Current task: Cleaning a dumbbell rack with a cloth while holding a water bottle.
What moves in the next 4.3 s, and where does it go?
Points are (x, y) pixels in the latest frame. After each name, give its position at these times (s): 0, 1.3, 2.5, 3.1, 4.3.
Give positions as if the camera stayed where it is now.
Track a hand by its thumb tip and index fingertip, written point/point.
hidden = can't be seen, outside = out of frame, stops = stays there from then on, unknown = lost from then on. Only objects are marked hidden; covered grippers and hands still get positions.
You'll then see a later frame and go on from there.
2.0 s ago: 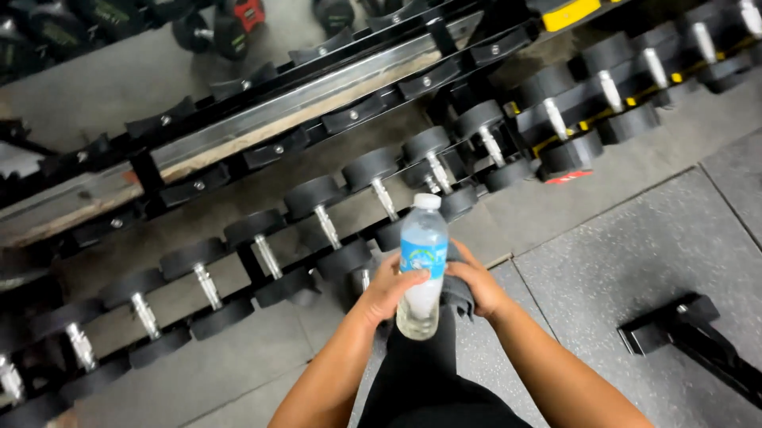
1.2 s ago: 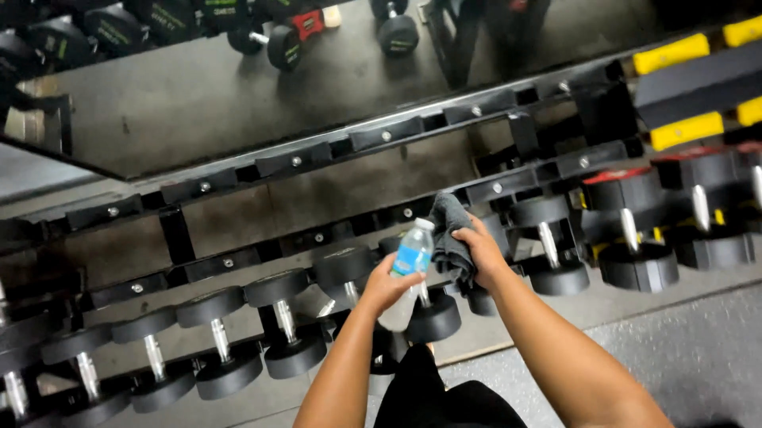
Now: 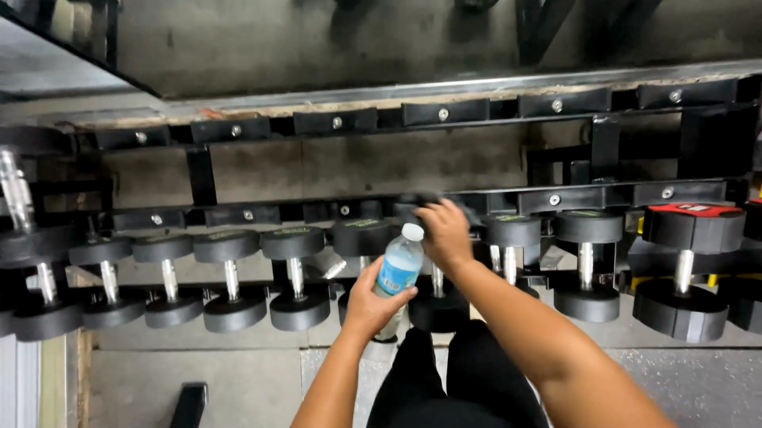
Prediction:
clear plastic water bottle with blue label: (396, 281) (407, 222) (449, 213) (505, 202) (479, 198)
dark gray cleaning cloth: (431, 210) (457, 126) (526, 125) (536, 115) (472, 118)
left hand: (414, 294)/(388, 257) (424, 226)/(398, 201) (468, 216)/(442, 190) (527, 206)/(498, 178) (501, 198)/(468, 180)
right hand: (426, 232)/(418, 212) (442, 155)/(442, 138) (538, 138)/(528, 120) (543, 123)/(541, 111) (492, 130)/(476, 104)

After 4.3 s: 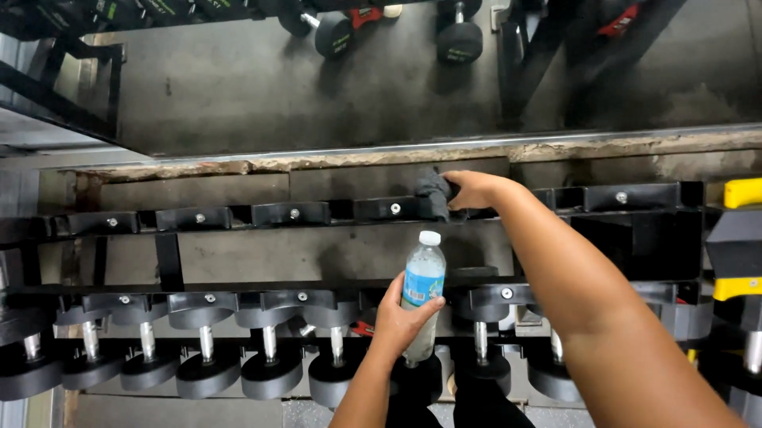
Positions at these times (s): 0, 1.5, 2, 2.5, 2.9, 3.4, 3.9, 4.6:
clear plastic water bottle with blue label: (423, 295) (408, 301) (388, 317) (384, 307) (374, 318) (315, 352) (332, 364) (317, 395)
dark gray cleaning cloth: (435, 194) (438, 143) (362, 204) (367, 190) (363, 191) (443, 152) (428, 354) (421, 341)
left hand: (441, 302)/(416, 271) (425, 307)/(402, 277) (403, 319)/(375, 294) (400, 313)/(379, 293) (388, 322)/(362, 297) (328, 358)/(312, 334) (344, 373)/(329, 336) (331, 411)/(319, 367)
right hand: (453, 210)/(440, 179) (435, 146)/(446, 142) (390, 222)/(386, 199) (382, 204)/(387, 183) (382, 213)/(383, 189) (433, 167)/(438, 161) (421, 373)/(428, 352) (431, 336)/(438, 335)

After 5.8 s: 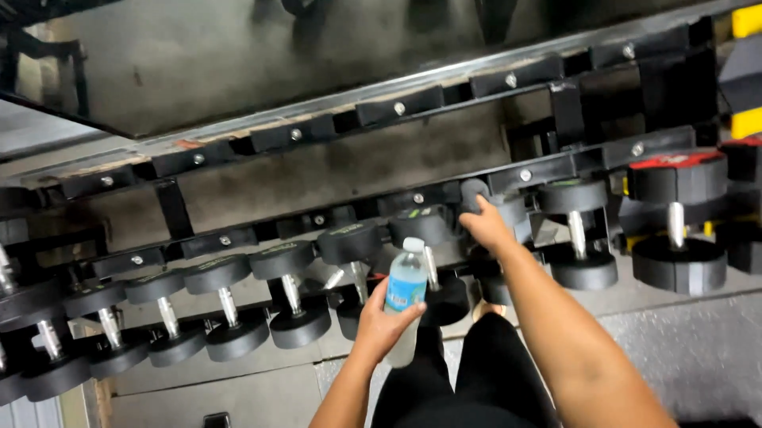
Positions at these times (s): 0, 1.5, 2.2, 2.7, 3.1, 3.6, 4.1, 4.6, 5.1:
clear plastic water bottle with blue label: (405, 300) (540, 269) (556, 260) (540, 259) (528, 250) (465, 251) (440, 246) (453, 222) (489, 198)
dark gray cleaning cloth: (475, 197) (545, 170) (625, 160) (549, 166) (612, 152) (530, 175) (455, 191) (595, 111) (543, 131)
left hand: (421, 310)/(399, 281) (562, 270)/(522, 247) (583, 266)/(543, 240) (567, 262)/(526, 237) (549, 255)/(510, 229) (485, 257)/(458, 233) (459, 248)/(431, 223) (471, 226)/(445, 199) (512, 203)/(483, 179)
right hand: (465, 218)/(481, 197) (547, 188)/(539, 181) (612, 183)/(632, 163) (554, 186)/(556, 166) (593, 177)/(611, 158) (515, 196)/(532, 176) (456, 205)/(462, 186) (598, 125)/(604, 104) (548, 150)/(542, 132)

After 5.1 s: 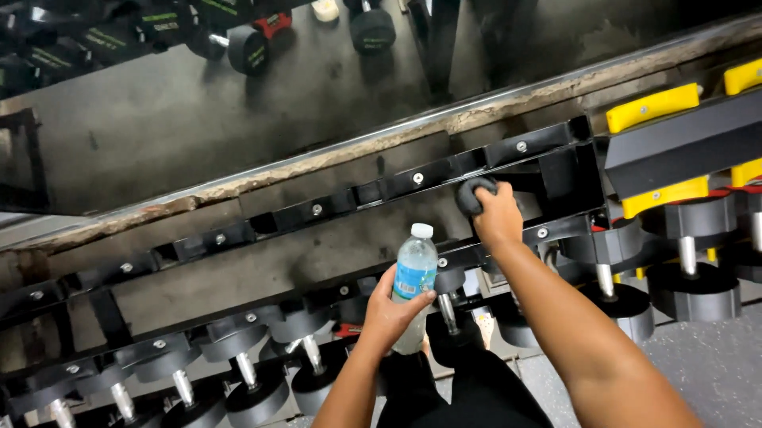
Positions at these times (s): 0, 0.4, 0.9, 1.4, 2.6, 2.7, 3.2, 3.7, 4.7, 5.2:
clear plastic water bottle with blue label: (413, 287) (450, 272) (445, 267) (430, 261) (420, 262) (424, 261) (439, 252) (449, 268) (451, 264) (450, 274)
dark gray cleaning cloth: (475, 196) (493, 210) (507, 96) (457, 151) (473, 148) (466, 154) (464, 105) (511, 138) (560, 153) (550, 165)
left hand: (433, 295)/(409, 263) (469, 281)/(444, 247) (464, 277)/(439, 245) (447, 266)/(424, 239) (439, 266)/(414, 242) (441, 265)/(414, 240) (456, 260)/(429, 231) (468, 273)/(445, 240) (472, 273)/(448, 238) (471, 284)/(447, 248)
right hand: (481, 216)/(474, 197) (490, 232)/(485, 215) (525, 114)/(518, 90) (476, 171)/(459, 135) (501, 174)/(492, 141) (492, 171)/(479, 144) (462, 128)/(477, 99) (500, 173)/(510, 140) (552, 183)/(591, 161) (503, 198)/(523, 156)

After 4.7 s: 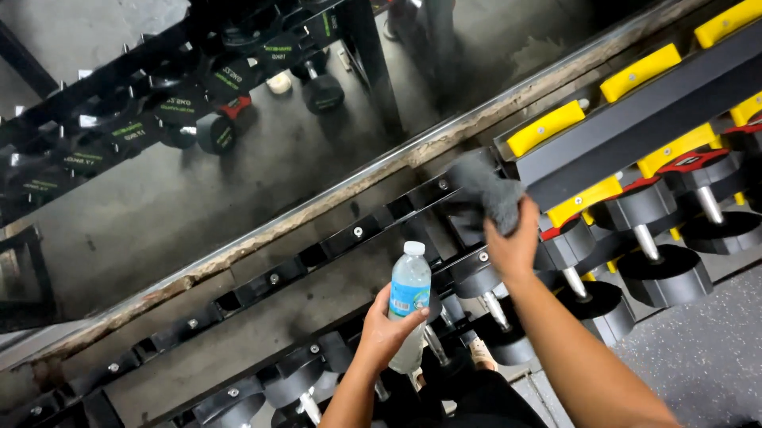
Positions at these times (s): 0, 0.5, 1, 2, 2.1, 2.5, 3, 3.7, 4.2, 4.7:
clear plastic water bottle with blue label: (408, 306) (408, 315) (398, 323) (428, 376) (435, 366) (467, 375) outside (530, 388) (535, 325) (558, 326)
dark gray cleaning cloth: (491, 190) (492, 199) (478, 210) (490, 238) (472, 257) (512, 342) (576, 416) (544, 340) (629, 178) (520, 174)
left hand: (426, 312)/(404, 280) (426, 322)/(405, 290) (417, 332)/(394, 297) (449, 389)/(427, 349) (453, 380)/(428, 344) (481, 390)/(462, 355) outside/(516, 391) (542, 394)/(529, 362) (561, 328)/(526, 306) (578, 318)/(537, 306)
right hand: (490, 218)/(517, 194) (458, 235)/(467, 194) (458, 231)/(478, 214) (473, 282)/(478, 252) (459, 291)/(465, 260) (528, 343)/(510, 319) (572, 410)/(551, 370) (562, 333)/(528, 334) (643, 170)/(637, 154) (512, 205)/(508, 202)

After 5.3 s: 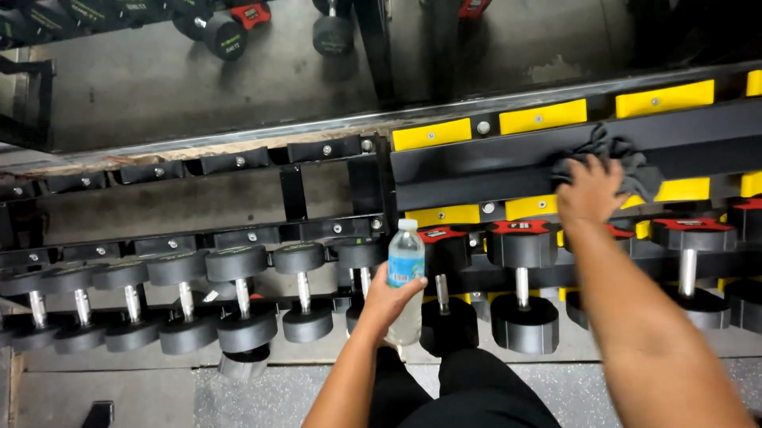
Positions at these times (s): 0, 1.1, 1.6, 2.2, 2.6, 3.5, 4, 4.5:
clear plastic water bottle with blue label: (405, 279) (427, 227) (433, 227) (394, 266) (394, 272) (368, 278) (359, 272) (368, 281)
dark gray cleaning cloth: (607, 165) (560, 153) (568, 156) (437, 186) (579, 173) (540, 181) (474, 177) (422, 193)
left hand: (423, 281)/(406, 265) (449, 223)/(419, 219) (452, 229)/(423, 221) (414, 264)/(389, 245) (412, 276)/(390, 250) (385, 281)/(365, 255) (376, 280)/(356, 254) (385, 286)/(365, 259)
right hand: (564, 188)/(569, 163) (534, 190)/(538, 153) (536, 188)/(539, 155) (436, 235)/(421, 213) (546, 190)/(560, 166) (510, 194)/(516, 184) (468, 220)/(460, 197) (398, 232)/(398, 214)

